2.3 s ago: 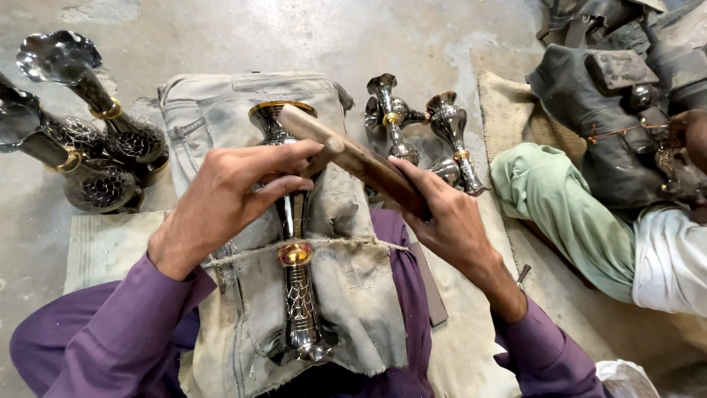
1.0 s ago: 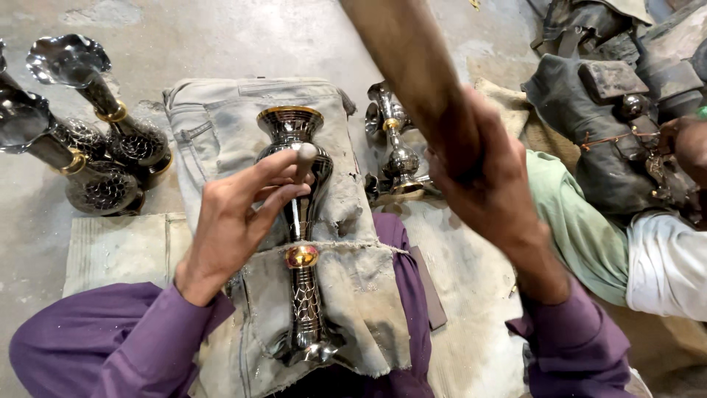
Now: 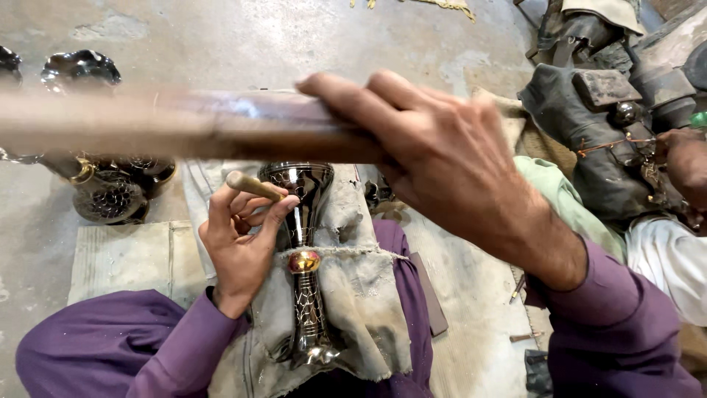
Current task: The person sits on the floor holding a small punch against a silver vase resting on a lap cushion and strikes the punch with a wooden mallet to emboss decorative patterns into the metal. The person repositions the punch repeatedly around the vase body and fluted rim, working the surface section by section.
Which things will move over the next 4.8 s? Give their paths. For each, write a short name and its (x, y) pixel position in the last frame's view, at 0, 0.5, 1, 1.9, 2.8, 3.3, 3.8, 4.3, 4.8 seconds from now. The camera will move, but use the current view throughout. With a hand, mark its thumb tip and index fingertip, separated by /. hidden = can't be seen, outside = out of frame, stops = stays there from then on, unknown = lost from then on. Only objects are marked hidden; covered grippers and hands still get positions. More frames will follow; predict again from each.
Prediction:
flat wooden mallet stick: (221, 127) (435, 126) (392, 126) (517, 130) (466, 233) (419, 211) (369, 230) (379, 206) (386, 170)
small metal punch: (258, 187) (344, 162) (351, 161) (402, 151) (351, 204) (342, 221) (332, 225) (326, 211) (305, 196)
left hand: (289, 201)/(253, 176) (356, 177)/(340, 146) (359, 174)/(350, 145) (374, 172)/(396, 156) (339, 217)/(354, 199) (316, 212)/(350, 211) (306, 212)/(339, 214) (309, 214)/(327, 208) (295, 207)/(302, 188)
right hand: (361, 134)/(319, 96) (468, 118)/(439, 93) (469, 122)/(453, 84) (452, 187)/(467, 164) (399, 252)/(413, 242) (386, 245)/(398, 238) (372, 249)/(377, 238) (385, 239)/(394, 222) (393, 216)/(414, 188)

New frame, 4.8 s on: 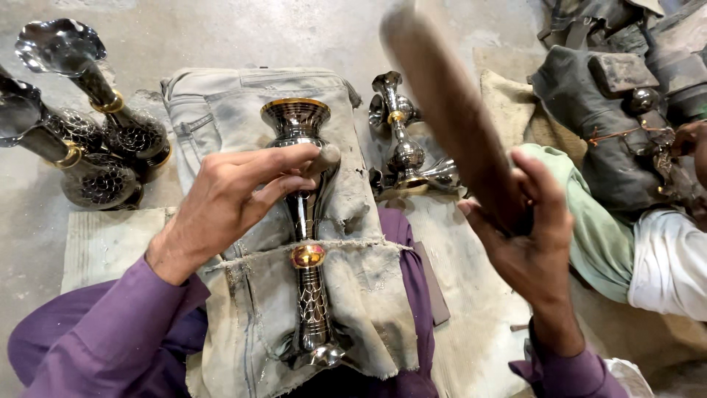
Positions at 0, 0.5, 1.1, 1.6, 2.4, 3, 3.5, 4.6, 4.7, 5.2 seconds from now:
flat wooden mallet stick: (464, 124) (361, 110) (351, 59) (283, 15) (330, 72) (406, 182) (435, 214) (479, 233) (418, 231) (408, 198)
small metal punch: (320, 164) (294, 142) (248, 124) (218, 122) (270, 148) (338, 189) (365, 199) (372, 205) (371, 207) (368, 197)
left hand: (300, 184)/(315, 148) (279, 167)/(285, 121) (260, 151)/(240, 97) (244, 146)/(216, 107) (273, 171)/(271, 128) (307, 201)/(333, 180) (335, 205)/(359, 195) (340, 207)/(375, 192) (342, 207)/(377, 192) (334, 202)/(368, 188)
right hand: (466, 207)/(523, 158) (465, 152)/(462, 89) (483, 71)/(423, 2) outside (420, 127)/(402, 57) (451, 205)/(460, 183) (442, 214)/(454, 205) (400, 244)/(419, 235) (393, 244)/(410, 234) (405, 240)/(414, 226)

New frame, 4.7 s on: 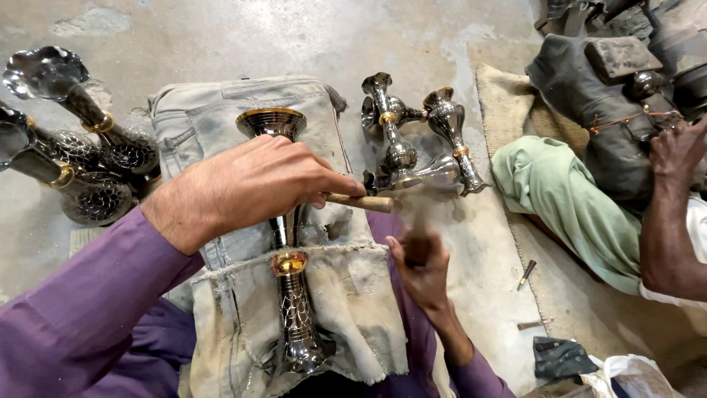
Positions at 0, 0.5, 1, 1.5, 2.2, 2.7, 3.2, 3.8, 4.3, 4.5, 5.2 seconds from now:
flat wooden mallet stick: (418, 227) (405, 191) (393, 171) (365, 127) (410, 76) (341, 131) (384, 143) (492, 236) (321, 371) (296, 384) (389, 282)
small metal punch: (358, 201) (353, 190) (338, 176) (275, 157) (295, 158) (312, 167) (341, 172) (361, 210) (249, 262) (246, 280) (229, 276)
left hand: (325, 203)/(364, 185) (316, 198)/(354, 180) (305, 194)/(332, 165) (285, 178)/(270, 135) (291, 182)/(286, 141) (303, 188)/(305, 145) (312, 198)/(337, 166) (306, 200)/(354, 194) (283, 288)/(261, 249) (284, 301)/(257, 269) (263, 296)/(234, 264)
right hand: (392, 242)/(409, 230) (404, 237)/(414, 222) (424, 229)/(429, 190) (433, 185)/(428, 126) (440, 152)/(452, 82) (428, 173)/(426, 121) (431, 199)/(440, 164) (410, 236)/(428, 220) (367, 379)/(347, 343) (351, 382)/(332, 344) (333, 396)/(324, 391)

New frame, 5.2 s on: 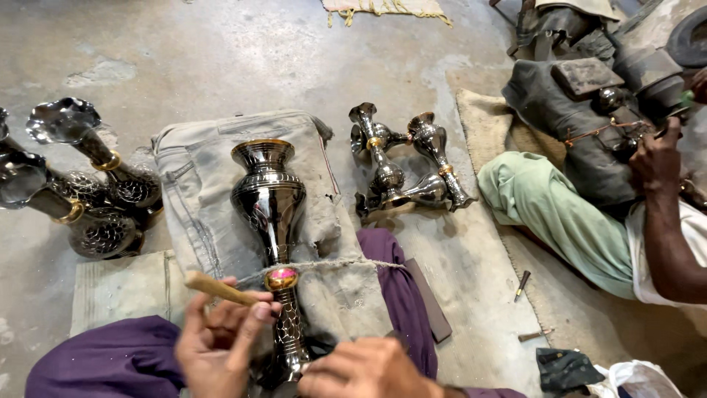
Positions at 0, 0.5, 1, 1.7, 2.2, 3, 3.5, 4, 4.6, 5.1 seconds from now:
flat wooden mallet stick: (371, 283) (420, 220) (360, 165) (364, 71) (314, 60) (306, 101) (316, 123) (352, 106) (361, 72) (404, 86)
small metal punch: (225, 291) (228, 143) (276, 131) (278, 133) (253, 136) (250, 147) (270, 162) (267, 129) (286, 134) (306, 144)
left hand: (258, 307)/(230, 279) (251, 174)/(228, 131) (277, 167)/(275, 118) (278, 166)/(279, 121) (270, 167)/(248, 127) (270, 175)/(249, 141) (270, 176)/(260, 141) (282, 161)/(263, 117) (288, 166)/(285, 120) (294, 173)/(304, 130)
right hand: (325, 391)/(316, 385) (350, 280)/(363, 265) (385, 216)/(387, 167) (428, 135)/(412, 63) (404, 119)/(365, 35) (377, 108)/(328, 70) (399, 140)/(366, 94) (405, 144)/(389, 97) (400, 122)/(384, 54) (415, 159)/(420, 94)

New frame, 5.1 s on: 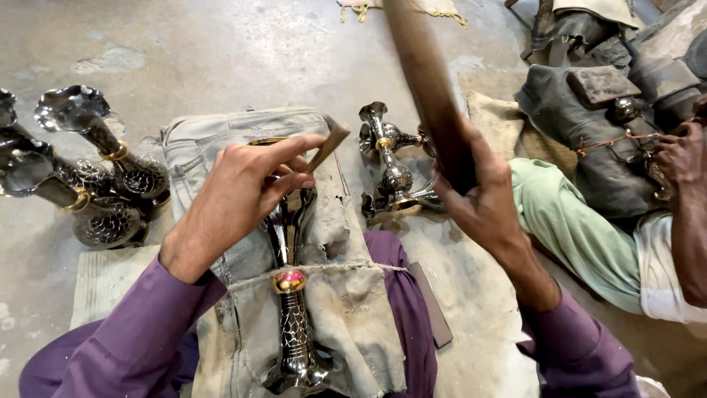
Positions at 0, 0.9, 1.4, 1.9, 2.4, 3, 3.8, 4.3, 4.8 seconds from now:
flat wooden mallet stick: (431, 94) (403, 153) (399, 131) (359, 105) (307, 76) (353, 99) (391, 93) (446, 109) (400, 106)
small metal punch: (325, 149) (307, 141) (302, 140) (284, 139) (247, 141) (279, 136) (306, 147) (321, 162) (299, 154)
left hand: (311, 178)/(324, 135) (297, 175)/(311, 132) (284, 172)/(303, 127) (281, 173)/(286, 130) (269, 173)/(245, 133) (285, 170)/(273, 123) (290, 179)/(305, 133) (298, 188)/(325, 155) (287, 182)/(295, 139)
right hand: (437, 170)/(448, 103) (449, 208)/(440, 150) (444, 192)/(437, 134) (437, 139)/(419, 82) (406, 97)/(354, 42) (424, 140)/(396, 77) (442, 157)/(435, 92) (431, 185)/(450, 139) (437, 180)/(426, 119)

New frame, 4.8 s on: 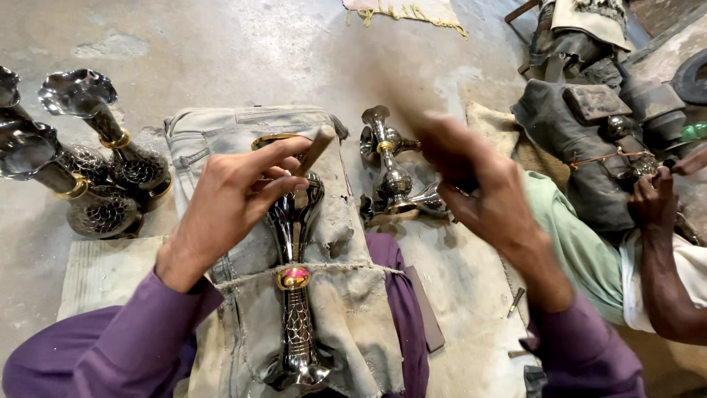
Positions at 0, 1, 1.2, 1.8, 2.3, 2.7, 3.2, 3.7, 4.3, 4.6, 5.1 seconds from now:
flat wooden mallet stick: (414, 111) (281, 77) (276, 87) (361, 123) (388, 106) (381, 143) (403, 198) (377, 186) (386, 97) (391, 113) (422, 125)
small metal punch: (313, 153) (255, 163) (249, 168) (302, 150) (316, 155) (332, 164) (339, 180) (300, 139) (313, 141) (331, 142) (349, 151)
left hand: (298, 180)/(310, 138) (278, 187)/(249, 153) (277, 188)/(245, 156) (299, 180)/(296, 138) (306, 184)/(312, 140) (315, 194)/(332, 152) (317, 193)/(345, 174) (313, 168)/(298, 128) (319, 168)/(311, 128) (325, 172)/(328, 129) (335, 179)/(350, 138)
right hand: (447, 185)/(441, 124) (406, 114)/(352, 48) (400, 107)/(335, 42) (422, 159)/(405, 107) (445, 155)/(448, 113) (442, 183)/(440, 149) (425, 223)/(434, 198) (427, 221)/(411, 179) (454, 142)/(436, 87) (454, 159)/(445, 107) (454, 193)/(460, 136)

